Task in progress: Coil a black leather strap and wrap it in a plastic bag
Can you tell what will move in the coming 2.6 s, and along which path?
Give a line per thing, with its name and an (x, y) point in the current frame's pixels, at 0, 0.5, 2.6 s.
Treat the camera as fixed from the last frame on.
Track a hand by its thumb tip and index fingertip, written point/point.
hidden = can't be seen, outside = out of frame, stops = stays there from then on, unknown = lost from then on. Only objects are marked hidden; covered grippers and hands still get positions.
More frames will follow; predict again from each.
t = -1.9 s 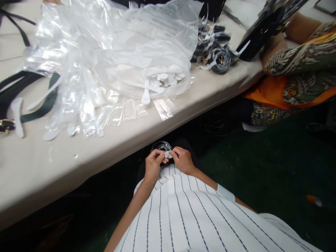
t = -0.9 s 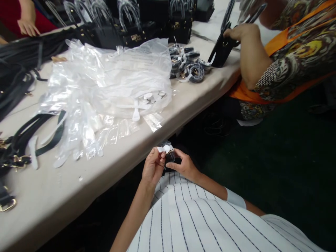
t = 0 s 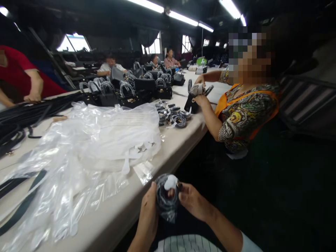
coiled black strap in clear plastic: (167, 195) (167, 179) hidden
left hand: (156, 180)/(165, 181) (163, 175)/(164, 170) outside
right hand: (182, 198)/(171, 194) (173, 181)/(170, 174) (186, 200)/(183, 191)

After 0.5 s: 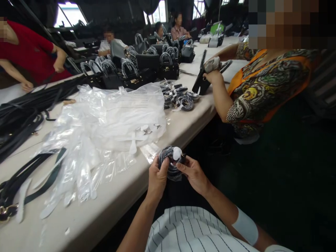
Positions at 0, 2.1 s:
left hand: (168, 158)/(168, 153) outside/(113, 249)
right hand: (178, 164)/(175, 157) (190, 180)/(187, 173)

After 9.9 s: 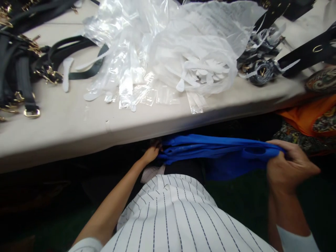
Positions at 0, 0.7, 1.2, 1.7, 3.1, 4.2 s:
blue apron: (220, 154) (196, 148) (213, 162) (284, 201) (224, 156) (208, 144)
left hand: (162, 144)/(164, 147) (212, 142)/(220, 73) unknown
right hand: (279, 152)/(270, 140) (199, 167)/(190, 164) (174, 163)/(167, 157) outside outside (220, 131)/(223, 128)

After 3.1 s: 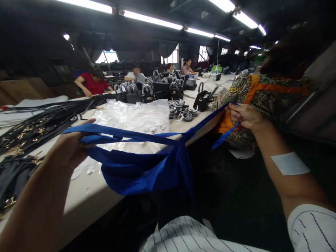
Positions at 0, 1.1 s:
left hand: (97, 132)/(99, 119) (134, 141)/(131, 121)
right hand: (227, 106)/(227, 112) (179, 157)/(180, 154)

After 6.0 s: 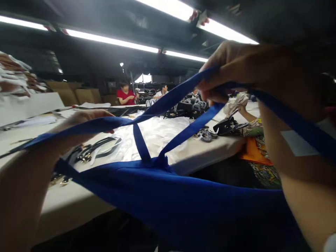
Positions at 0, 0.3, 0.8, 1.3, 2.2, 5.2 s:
blue apron: (173, 196) (176, 213) (189, 197) (184, 184) (187, 178) (187, 242)
left hand: (120, 122)/(117, 121) (145, 157)/(144, 154) (164, 147)/(163, 147) (161, 142)/(163, 144) (185, 144)/(195, 159) unknown
right hand: (196, 93)/(205, 102) (176, 76)/(151, 94) (179, 97)/(149, 100) unknown

